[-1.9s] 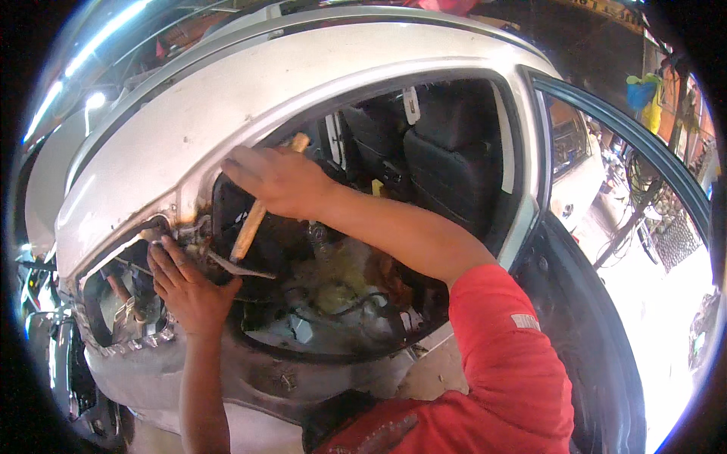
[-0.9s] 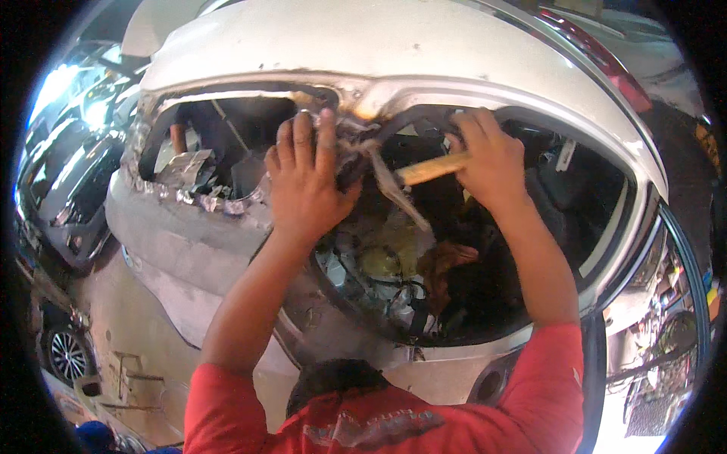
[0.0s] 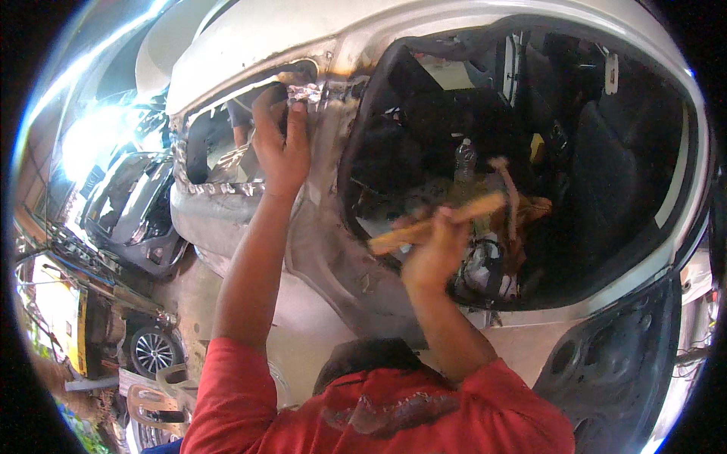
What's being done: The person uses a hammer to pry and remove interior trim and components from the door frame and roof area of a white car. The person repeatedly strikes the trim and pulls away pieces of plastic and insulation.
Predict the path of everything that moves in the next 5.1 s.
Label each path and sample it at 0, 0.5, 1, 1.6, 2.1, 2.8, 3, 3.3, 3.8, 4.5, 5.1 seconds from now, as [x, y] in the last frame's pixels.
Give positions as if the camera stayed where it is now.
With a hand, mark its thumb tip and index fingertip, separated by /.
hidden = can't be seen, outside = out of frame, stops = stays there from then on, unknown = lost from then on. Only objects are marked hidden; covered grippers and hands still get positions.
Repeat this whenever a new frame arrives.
wooden-handled body hammer: [466, 211] [389, 187] [383, 207] [436, 171] [429, 150] [443, 138] [527, 111] [518, 84] [492, 79] [497, 60] [495, 55]
black rubber door seal: [466, 41] [466, 41] [466, 41] [502, 29] [510, 38] [500, 30] [492, 35] [484, 35] [469, 47] [493, 35] [492, 33]
left hand: [300, 103]/[280, 89] [317, 105]/[293, 90] [327, 107]/[297, 87] [430, 46]/outside [463, 57]/outside [424, 48]/outside [418, 60]/outside [449, 57]/outside [436, 55]/outside [440, 40]/outside [443, 37]/outside
right hand: [434, 209]/[435, 204] [369, 204]/[369, 203] [366, 224]/[369, 218] [415, 169]/[408, 170] [397, 136]/[392, 137] [413, 156]/[419, 147] [508, 117]/[514, 90] [527, 68]/[502, 24] [509, 58]/[500, 38] [515, 62]/[520, 36] [512, 53]/[519, 31]

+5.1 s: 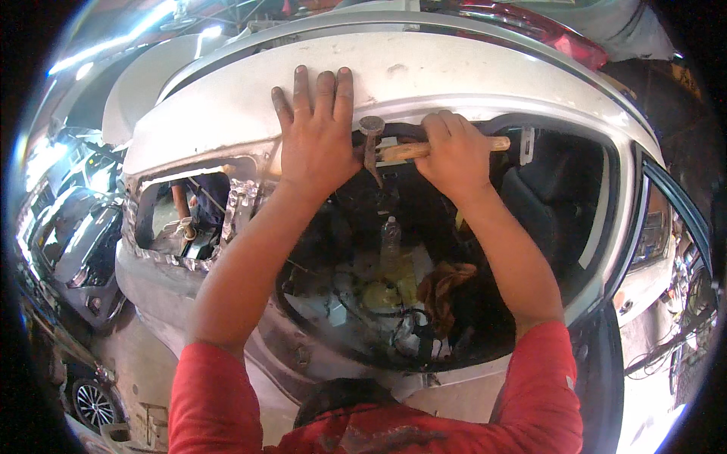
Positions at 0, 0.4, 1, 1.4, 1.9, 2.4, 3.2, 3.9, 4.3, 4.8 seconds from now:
wooden-handled body hammer: [406, 151] [398, 161] [422, 243] [462, 248] [506, 163] [490, 164] [524, 163] [537, 134] [525, 153] [412, 198]
black rubber door seal: [403, 132] [390, 131] [402, 149] [447, 139] [457, 142] [454, 139] [477, 144] [485, 120] [446, 118] [415, 124]
left hand: [361, 137]/[347, 67] [323, 152]/[304, 77] [330, 151]/[298, 82] [382, 129]/[383, 61] [403, 136]/[390, 55] [416, 135]/[420, 59] [431, 129]/[424, 55] [451, 128]/[461, 58] [347, 141]/[350, 55] [318, 173]/[257, 115]
right hand: [422, 147]/[429, 127] [414, 158]/[421, 136] [453, 240]/[450, 226] [489, 233]/[479, 216] [510, 147]/[508, 113] [496, 143]/[495, 117] [534, 156]/[539, 133] [532, 138]/[546, 127] [517, 166]/[532, 141] [445, 200]/[445, 189]

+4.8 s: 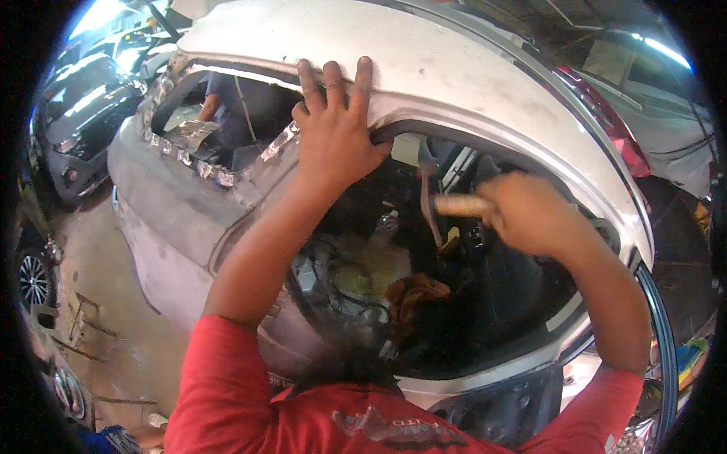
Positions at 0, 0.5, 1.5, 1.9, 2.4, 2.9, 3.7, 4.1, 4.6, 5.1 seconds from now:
wooden-handled body hammer: [458, 205] [436, 185] [462, 240] [504, 197] [535, 217] [531, 277] [572, 278] [560, 285] [552, 295] [536, 309]
black rubber door seal: [471, 140] [471, 140] [471, 140] [471, 140] [471, 140] [554, 183] [582, 220] [591, 223] [606, 227] [616, 239]
left hand: [381, 141]/[365, 60] [383, 139]/[368, 59] [402, 124]/[371, 49] [401, 123]/[375, 49] [455, 138]/[476, 65] [534, 159]/[561, 111] [580, 181]/[602, 163] [594, 183]/[607, 166] [604, 196]/[615, 179] [612, 215]/[624, 202]
right hand: [486, 220]/[489, 211] [465, 204]/[470, 195] [485, 236]/[487, 225] [515, 225]/[518, 212] [547, 239]/[551, 228] [545, 296]/[548, 286] [577, 296]/[582, 284] [568, 304]/[573, 295] [562, 312]/[565, 303] [548, 326]/[549, 318]

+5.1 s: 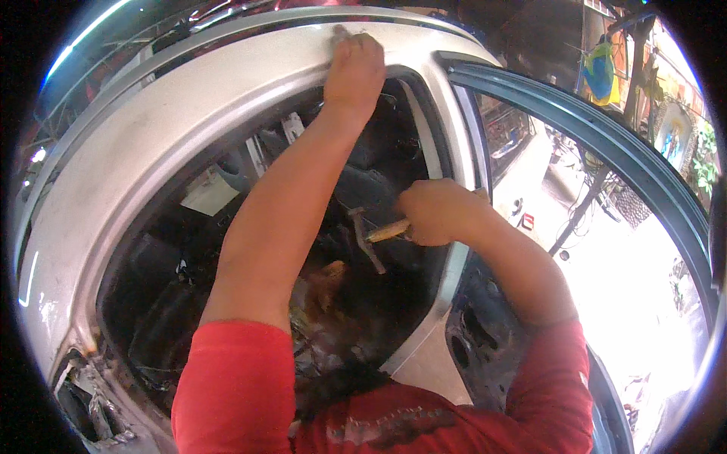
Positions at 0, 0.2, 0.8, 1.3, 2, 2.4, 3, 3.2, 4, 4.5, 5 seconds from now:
wooden-handled body hammer: [389, 232] [392, 238] [397, 140] [401, 91] [397, 112] [410, 105] [405, 101] [395, 100] [418, 155] [457, 107] [423, 129]
black rubber door seal: [395, 73] [411, 74] [406, 76] [404, 72] [409, 88] [414, 84] [399, 73] [148, 215] stops
left hand: [365, 59]/[362, 34] [378, 67]/[381, 40] [370, 88]/[368, 71] [375, 92]/[372, 82] [387, 80]/[392, 62] [395, 63]/[399, 41] [362, 54]/[361, 33] [351, 62]/[354, 30] [237, 88]/[216, 56] [244, 87]/[229, 56] [251, 77]/[235, 54]
right hand: [418, 233]/[414, 221] [419, 237]/[415, 228] [411, 152]/[420, 122] [409, 91]/[422, 77] [420, 106]/[430, 102] [413, 107]/[430, 101] [411, 105]/[427, 96] [408, 110]/[418, 102] [447, 158]/[455, 148] [434, 116]/[443, 104] [424, 116]/[430, 106]

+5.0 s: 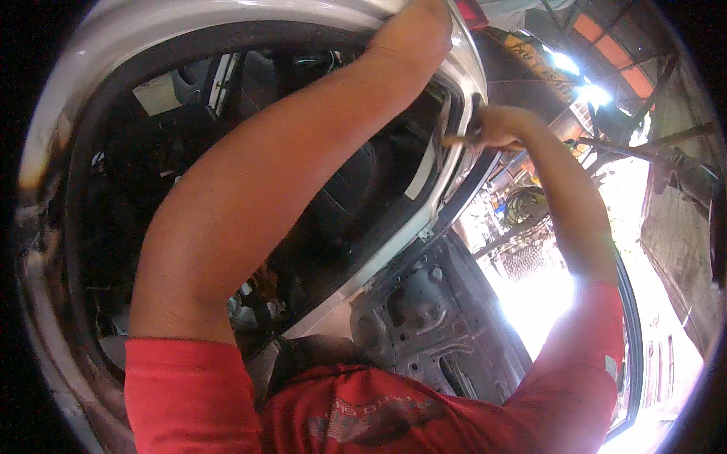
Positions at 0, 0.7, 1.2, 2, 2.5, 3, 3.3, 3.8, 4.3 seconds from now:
wooden-handled body hammer: [459, 140] [435, 111] [434, 166] [442, 227] [446, 248] [470, 255] [464, 270] [454, 277] [463, 289]
left hand: [428, 32]/[428, 7] outside outside [419, 162]/[403, 137] [438, 154]/[421, 130] [438, 160]/[421, 126] [441, 144]/[408, 118] [451, 93]/[431, 88] [458, 97]/[442, 90]
right hand: [468, 133]/[470, 129] [459, 132]/[459, 123] [450, 169]/[456, 166] [459, 239]/[461, 236] [465, 257]/[464, 254] [490, 263]/[488, 259] [487, 278]/[484, 273] [477, 287]/[473, 283] [486, 289]/[480, 284]

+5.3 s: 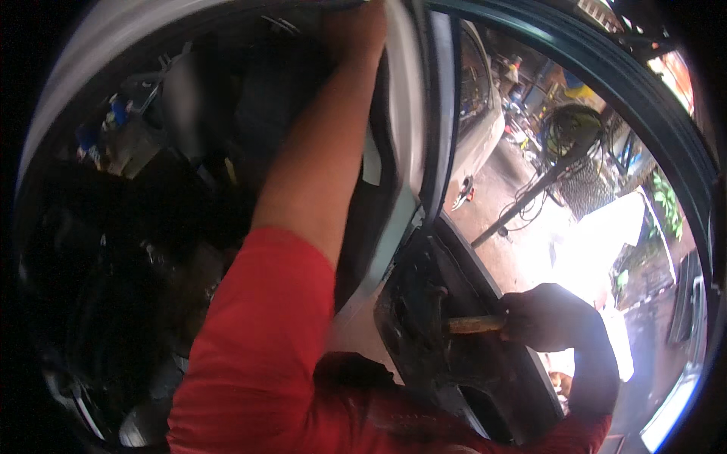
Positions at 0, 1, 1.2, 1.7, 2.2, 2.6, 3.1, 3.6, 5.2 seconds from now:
wooden-handled body hammer: [473, 325] [497, 301] [488, 315] [468, 316] [451, 323] [438, 310] [336, 115] [375, 78] [362, 246]
left hand: outside/[353, 9] [396, 33]/[339, 37] [400, 55]/[350, 58] [400, 67]/[347, 60] [405, 95]/[351, 79] [404, 110]/[354, 88] [399, 136]/[363, 112] [397, 118]/[387, 110] [376, 204]/[367, 189]
right hand: [504, 334]/[502, 313] [520, 321]/[518, 300] [516, 329]/[514, 305] [500, 330]/[499, 307] [490, 330]/[484, 307] [475, 319]/[472, 298] [355, 147]/[368, 136] [373, 104]/[377, 110] [364, 258]/[363, 248]

